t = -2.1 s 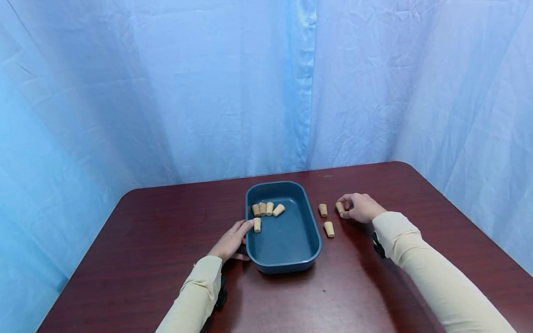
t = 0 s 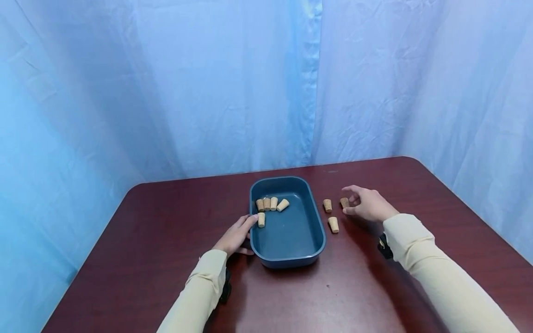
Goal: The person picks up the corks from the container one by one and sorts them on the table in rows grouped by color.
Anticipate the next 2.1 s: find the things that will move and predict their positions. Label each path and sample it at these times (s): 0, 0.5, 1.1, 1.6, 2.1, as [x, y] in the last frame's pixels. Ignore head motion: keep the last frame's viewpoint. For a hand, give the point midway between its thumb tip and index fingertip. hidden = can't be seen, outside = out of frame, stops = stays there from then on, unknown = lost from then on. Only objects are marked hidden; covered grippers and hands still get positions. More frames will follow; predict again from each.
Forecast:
right hand: [346, 200] [328, 190] [306, 194] [283, 192] [272, 195]

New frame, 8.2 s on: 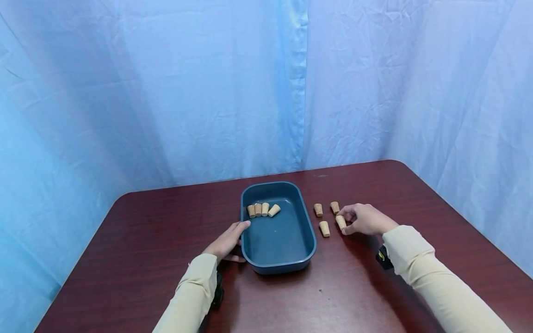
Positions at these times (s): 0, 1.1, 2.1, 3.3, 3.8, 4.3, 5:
right hand: [344, 225] [344, 229] [345, 225] [321, 198] [303, 193] [288, 192] [277, 198]

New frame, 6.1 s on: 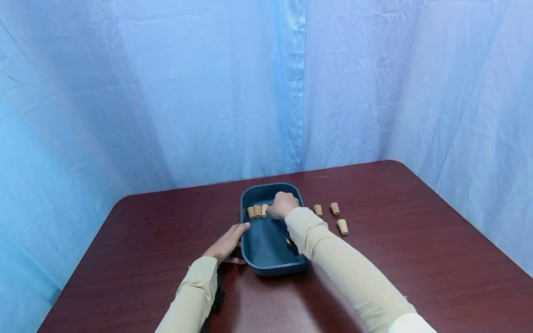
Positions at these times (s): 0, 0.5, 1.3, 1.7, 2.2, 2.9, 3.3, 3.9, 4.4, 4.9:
light beige cork: [273, 213] [272, 213] [271, 216] [271, 217] [271, 215] [267, 205] [278, 199] [308, 198] [336, 204] [355, 213]
right hand: [277, 209] [277, 213] [279, 217] [278, 221] [276, 220] [272, 206] [283, 201] [313, 200] [340, 206] [359, 216]

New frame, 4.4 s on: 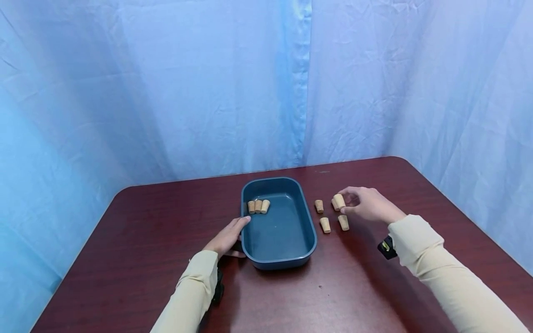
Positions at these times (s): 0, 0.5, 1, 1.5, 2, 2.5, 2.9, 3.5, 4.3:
light beige cork: [339, 201] [357, 210] [360, 218] stops
right hand: [343, 203] [361, 213] [364, 220] [365, 221] [364, 220] [365, 219] [360, 213] [338, 199] [299, 189]

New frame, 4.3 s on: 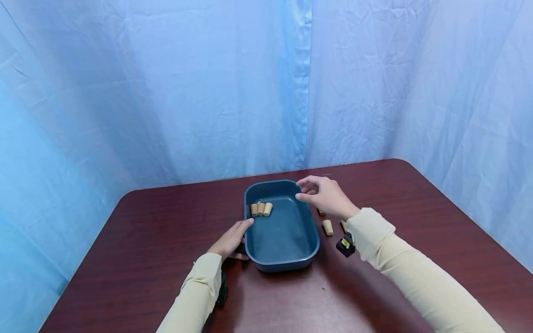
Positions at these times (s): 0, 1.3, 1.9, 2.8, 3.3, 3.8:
right hand: [301, 190] [272, 194] [270, 204] [271, 210] [271, 209] [270, 203]

